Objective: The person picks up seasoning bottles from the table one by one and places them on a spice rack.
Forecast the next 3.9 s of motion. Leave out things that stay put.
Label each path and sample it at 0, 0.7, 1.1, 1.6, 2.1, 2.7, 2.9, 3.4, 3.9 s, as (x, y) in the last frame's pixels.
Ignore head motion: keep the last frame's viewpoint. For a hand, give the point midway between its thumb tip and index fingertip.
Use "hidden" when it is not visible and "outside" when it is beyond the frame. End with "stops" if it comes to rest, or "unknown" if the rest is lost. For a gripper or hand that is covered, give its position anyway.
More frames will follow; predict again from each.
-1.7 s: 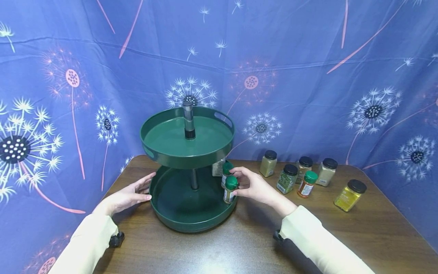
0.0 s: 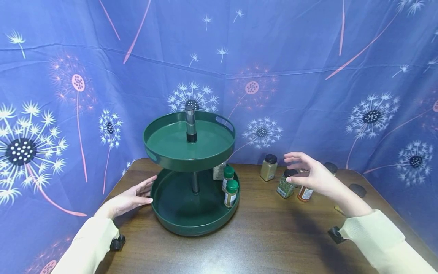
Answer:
right hand: (290, 167) (318, 168) (330, 170) (345, 172) (358, 176) (364, 184) (362, 188) (362, 194) (361, 196)

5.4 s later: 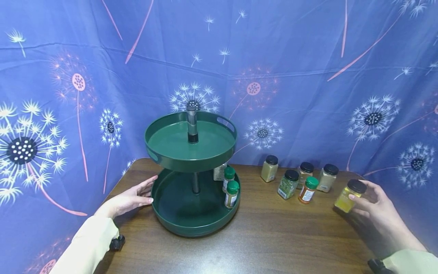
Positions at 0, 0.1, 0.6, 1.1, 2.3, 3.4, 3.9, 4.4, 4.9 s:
black-lidded jar of yellow spice: (350, 196) (349, 194) (344, 187) (338, 181) (320, 169) (298, 161) (287, 161) (278, 162) (268, 164)
right hand: (363, 192) (362, 190) (356, 182) (350, 175) (329, 163) (306, 153) (294, 152) (284, 154) (275, 157)

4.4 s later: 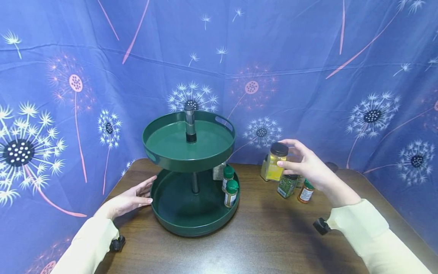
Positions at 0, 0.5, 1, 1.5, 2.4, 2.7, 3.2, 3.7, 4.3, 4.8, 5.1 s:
black-lidded jar of yellow spice: (276, 161) (266, 163) (254, 168) (242, 174) (225, 188) (221, 193) (217, 198) (216, 203) stops
right hand: (283, 153) (273, 156) (260, 161) (247, 169) (230, 183) (225, 188) (220, 194) (218, 200) (219, 202) (221, 201) (223, 199)

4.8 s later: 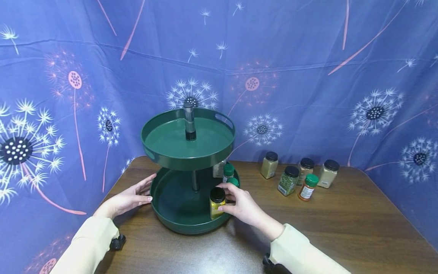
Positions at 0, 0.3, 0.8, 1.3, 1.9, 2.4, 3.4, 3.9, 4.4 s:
left hand: (155, 188) (154, 188) (155, 188) (153, 184) (157, 179) stops
right hand: (221, 200) (223, 198) (237, 188) (247, 184) (247, 189) (243, 194) (242, 192) (242, 189) (244, 185)

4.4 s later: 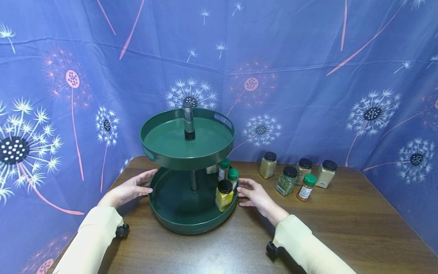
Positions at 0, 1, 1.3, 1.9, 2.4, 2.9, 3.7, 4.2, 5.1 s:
right hand: (242, 185) (242, 179) (242, 180) (245, 190) (242, 195) (239, 196) (240, 192) (238, 194) (240, 189)

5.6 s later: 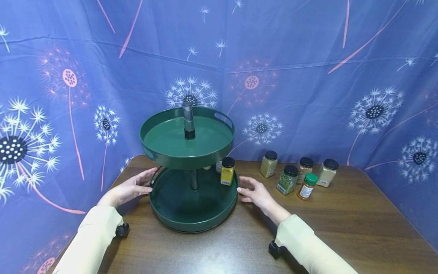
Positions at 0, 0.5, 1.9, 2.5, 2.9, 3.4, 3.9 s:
right hand: (243, 185) (243, 181) (237, 192) (242, 187) (243, 184) stops

